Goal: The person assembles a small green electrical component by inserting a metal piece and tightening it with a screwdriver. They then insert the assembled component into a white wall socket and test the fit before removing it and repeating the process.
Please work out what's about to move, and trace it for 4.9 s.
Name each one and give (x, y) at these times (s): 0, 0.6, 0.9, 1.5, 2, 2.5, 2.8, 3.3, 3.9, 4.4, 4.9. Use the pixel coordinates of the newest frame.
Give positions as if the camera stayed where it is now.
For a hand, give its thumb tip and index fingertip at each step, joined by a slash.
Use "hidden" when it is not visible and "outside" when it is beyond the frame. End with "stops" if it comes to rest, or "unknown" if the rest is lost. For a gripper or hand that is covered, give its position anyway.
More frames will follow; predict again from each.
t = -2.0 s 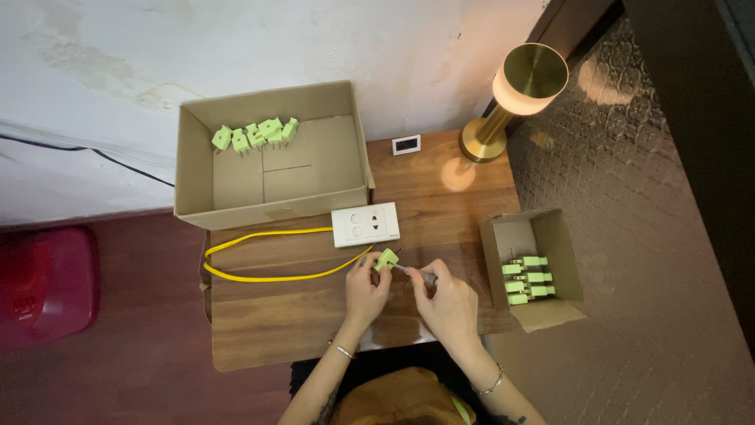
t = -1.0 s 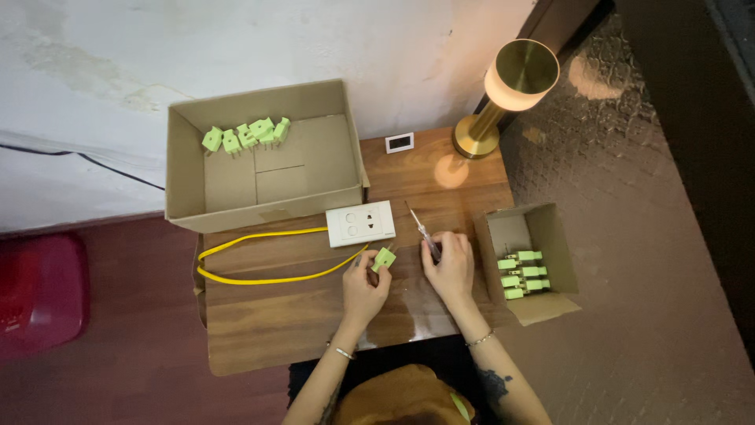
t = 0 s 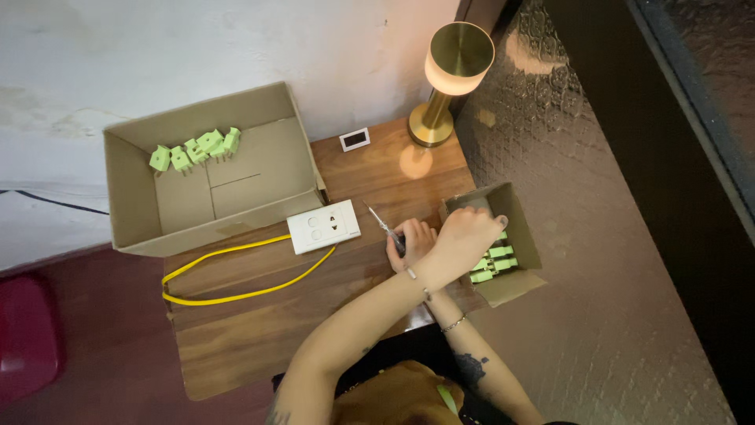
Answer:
green plug body: hidden hidden hidden hidden hidden hidden hidden hidden (244, 146) (363, 262) (356, 269)
left hand: (501, 224)/(485, 234) (478, 238)/(484, 244) (480, 241)/(485, 244) (480, 236)/(483, 239) (480, 244)/(481, 241) (487, 233)/(486, 232) (361, 184)/(350, 185) (208, 155)/(198, 143) (243, 161)/(223, 131) (362, 275)/(357, 255) (370, 276)/(358, 252)

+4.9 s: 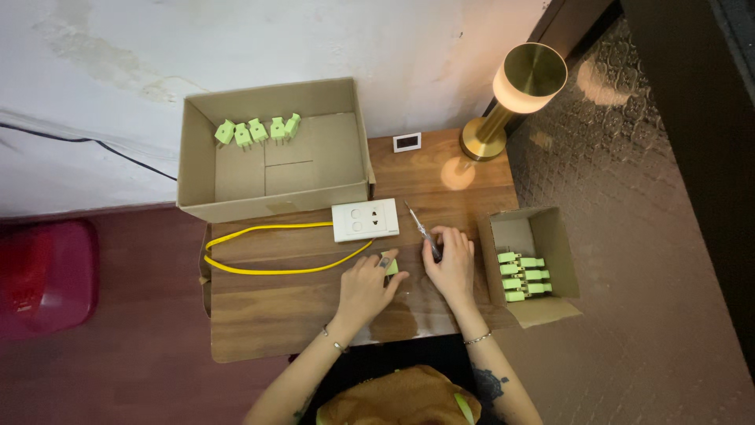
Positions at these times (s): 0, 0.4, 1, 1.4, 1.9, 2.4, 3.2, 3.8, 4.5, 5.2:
clear-handled screwdriver: (422, 230) (424, 230) (436, 248) (421, 246) (412, 245) (407, 244) (401, 246) (403, 250) (398, 255) (407, 251)
right hand: (426, 244)/(433, 234) (428, 242)/(437, 241) (426, 248)/(436, 244) (409, 247)/(422, 243) (397, 248)/(416, 246) (394, 248)/(410, 247) (389, 251)/(403, 249) (392, 256)/(397, 253) (392, 259)/(394, 254) (394, 256)/(398, 247)

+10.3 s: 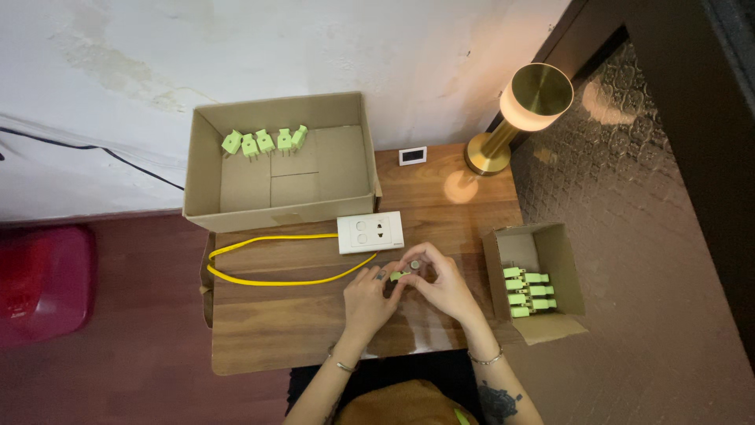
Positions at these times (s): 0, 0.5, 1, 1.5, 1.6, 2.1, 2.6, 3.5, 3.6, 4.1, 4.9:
clear-handled screwdriver: (412, 267) (410, 264) (412, 264) (413, 262) (415, 261) (442, 257) (443, 248) stops
right hand: (397, 277)/(401, 257) (405, 270)/(397, 263) (399, 279)/(402, 254) (409, 267)/(399, 258) (412, 265)/(401, 252) (438, 262)/(445, 261) (442, 264)/(440, 257) (426, 274)/(418, 265) (425, 274)/(418, 264) (420, 281)/(416, 269) (407, 294)/(405, 277)

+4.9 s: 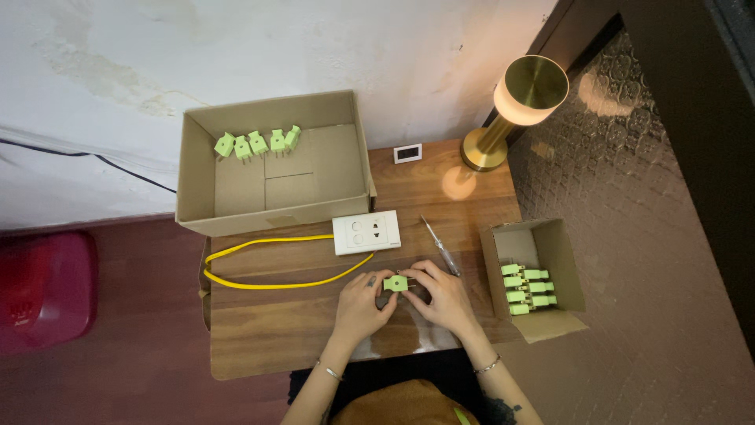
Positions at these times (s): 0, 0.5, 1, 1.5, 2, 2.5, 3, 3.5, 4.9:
green plug cover: hidden (402, 276) (410, 262) (409, 263) (411, 261) (414, 253) stops
right hand: (404, 293)/(402, 276) (409, 287)/(409, 269) (420, 270)/(416, 258) (419, 272)/(409, 261) (421, 269)/(415, 260) (424, 268)/(417, 261) (419, 280)/(415, 276) (417, 281)/(414, 278) (423, 272)/(422, 268)

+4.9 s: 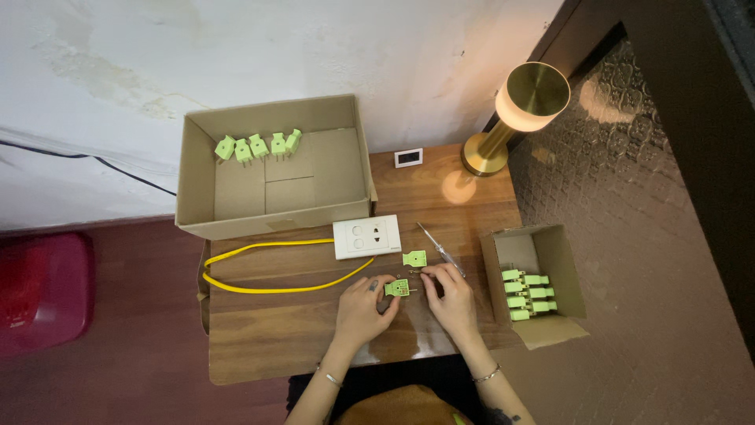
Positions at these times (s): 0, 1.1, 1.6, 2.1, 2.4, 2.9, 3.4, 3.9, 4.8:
brass plug prong: (412, 290) (412, 289) (417, 279) (417, 273) stops
left hand: (396, 301)/(395, 283) (396, 300)/(395, 282) (397, 300)/(395, 281) (396, 300)/(394, 282) (397, 302)/(394, 280) (365, 271)/(366, 264) (373, 282)/(372, 282) (380, 292)/(383, 292) (383, 292)/(377, 297)
right hand: (424, 277)/(422, 273) (416, 295)/(414, 292) (425, 286)/(425, 285) (427, 281)/(426, 278) (418, 286)/(418, 280) (407, 298)/(407, 280) stops

